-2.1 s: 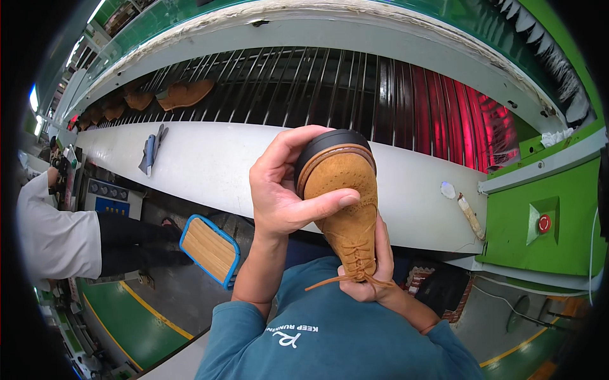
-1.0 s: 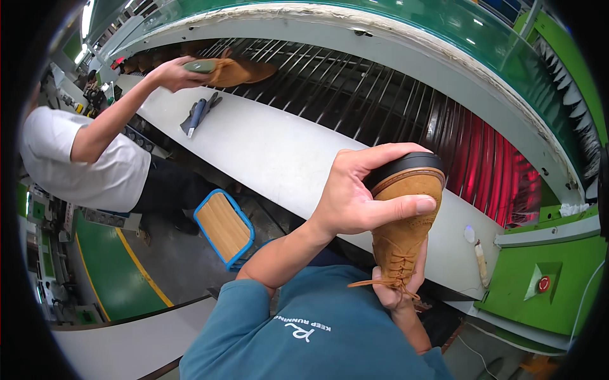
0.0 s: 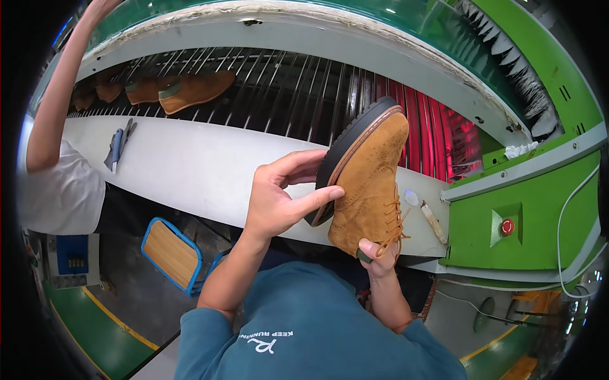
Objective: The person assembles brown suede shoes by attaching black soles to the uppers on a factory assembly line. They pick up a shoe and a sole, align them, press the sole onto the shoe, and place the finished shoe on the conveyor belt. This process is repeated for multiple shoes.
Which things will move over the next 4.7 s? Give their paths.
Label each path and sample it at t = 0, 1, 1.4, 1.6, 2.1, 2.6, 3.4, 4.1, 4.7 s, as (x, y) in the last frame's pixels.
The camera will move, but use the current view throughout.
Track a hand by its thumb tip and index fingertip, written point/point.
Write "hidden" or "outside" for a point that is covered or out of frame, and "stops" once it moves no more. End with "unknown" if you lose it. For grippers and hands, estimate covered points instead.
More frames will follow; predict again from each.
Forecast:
brown suede shoe with black sole: (366, 180) (357, 178) (352, 174) (346, 173) (318, 217) (324, 218) (317, 182) (280, 154) (289, 152)
left hand: (335, 193)/(327, 152) (318, 174)/(317, 155) (306, 168)/(310, 150) (304, 170)/(307, 148) (294, 236)/(289, 197) (298, 237)/(309, 185) (322, 225)/(305, 118) (276, 177)/(262, 127) (279, 173)/(259, 133)
right hand: (361, 248)/(367, 196) (359, 238)/(361, 198) (359, 238)/(364, 188) (355, 240)/(365, 183) (353, 250)/(332, 213) (358, 247)/(328, 210) (331, 191)/(318, 143) (348, 105)/(294, 82) (344, 106)/(296, 83)

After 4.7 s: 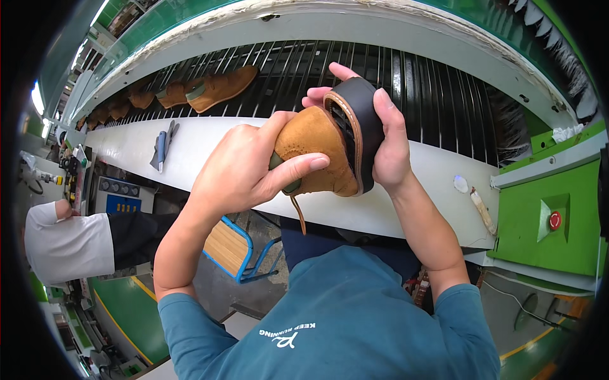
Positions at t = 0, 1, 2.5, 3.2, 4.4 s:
brown suede shoe with black sole: (328, 142) (333, 142) (344, 143) (359, 211) (343, 191)
left hand: (319, 165)/(297, 125) (329, 163)/(304, 124) (343, 171)/(315, 126) (354, 249)/(334, 187) (327, 219)/(331, 153)
right hand: (379, 91)/(329, 71) (388, 91)/(340, 69) (370, 115)/(354, 67) (384, 208)/(370, 189) (363, 220)/(368, 169)

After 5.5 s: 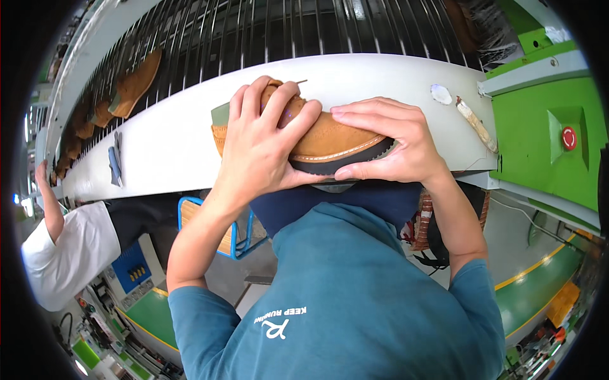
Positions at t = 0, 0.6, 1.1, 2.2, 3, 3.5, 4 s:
brown suede shoe with black sole: (314, 138) (243, 107) (300, 116) (308, 116) (246, 130) hidden hidden
left hand: (319, 167)/(316, 106) (213, 185)/(230, 54) (289, 160)/(256, 97) (294, 152)/(259, 96) (161, 138)/(177, 114) (211, 126)/(198, 126) (212, 120)/(200, 121)
right hand: (344, 172)/(338, 115) (323, 209)/(335, 72) (336, 154)/(326, 73) (336, 173)/(346, 53) (317, 183)/(320, 104) unknown

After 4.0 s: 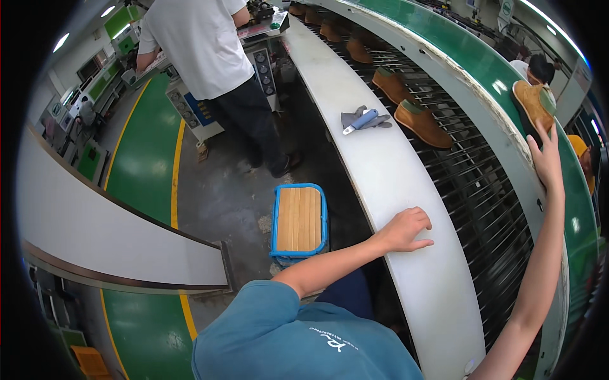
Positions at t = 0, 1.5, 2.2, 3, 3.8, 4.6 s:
brown suede shoe with black sole: (535, 104) (512, 95) stops
left hand: (430, 241)/(426, 229) (415, 232)/(420, 225) (415, 231)/(418, 225) (419, 235)/(422, 228) unknown
right hand: (533, 135)/(538, 119) (434, 241)/(440, 236) unknown

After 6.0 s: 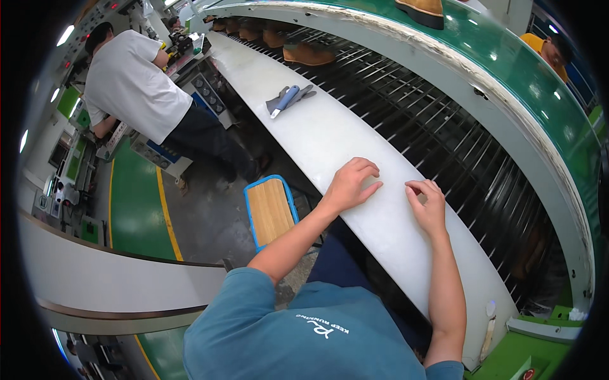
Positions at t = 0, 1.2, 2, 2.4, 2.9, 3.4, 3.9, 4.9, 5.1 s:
brown suede shoe with black sole: hidden hidden hidden hidden (285, 40) (334, 58) (358, 72) (405, 158) (406, 163)
left hand: (378, 183)/(376, 176) (382, 189)/(380, 182) (182, 94)/(158, 101) (214, 43)/(204, 29) (270, 43)/(296, 61) (355, 61)/(340, 63) (347, 60)/(349, 55) (388, 244)/(369, 168) (393, 248)/(376, 170)
right hand: (409, 191)/(409, 186) (414, 194)/(414, 190) (414, 197)/(415, 193) (417, 199)/(417, 196) (416, 198)/(415, 195) (416, 200)/(416, 198) (413, 194)/(413, 193) (401, 174)/(417, 141) (410, 174)/(417, 149)

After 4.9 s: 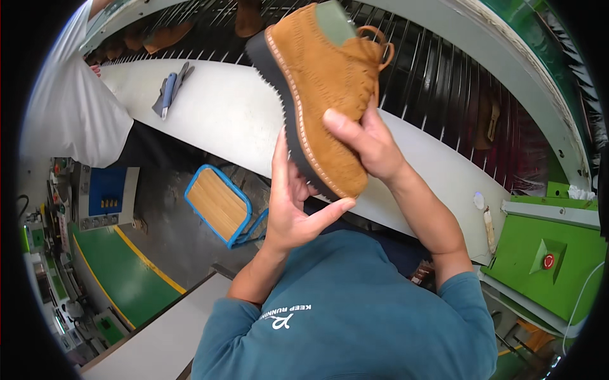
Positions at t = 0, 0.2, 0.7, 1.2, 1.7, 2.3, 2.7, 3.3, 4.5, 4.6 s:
brown suede shoe with black sole: (322, 95) (325, 99) (321, 100) (321, 116) (327, 108) (325, 107) (251, 160) (266, 164) (305, 159) (307, 159)
left hand: (347, 200)/(284, 123) (356, 201)/(293, 122) (355, 206)/(289, 130) (349, 209)/(289, 130) (361, 221)/(292, 140) (363, 233)/(282, 139) (274, 193)/(286, 137) (282, 182)/(286, 141) (308, 154)/(293, 128) (309, 154)/(293, 128)
right hand: (324, 119)/(329, 65) (336, 111)/(333, 73) (342, 113)/(325, 86) (330, 109)/(325, 83) (348, 129)/(335, 89) (336, 154)/(340, 88) (320, 214)/(310, 116) (336, 172)/(312, 121) (347, 137)/(325, 124) (347, 137)/(325, 124)

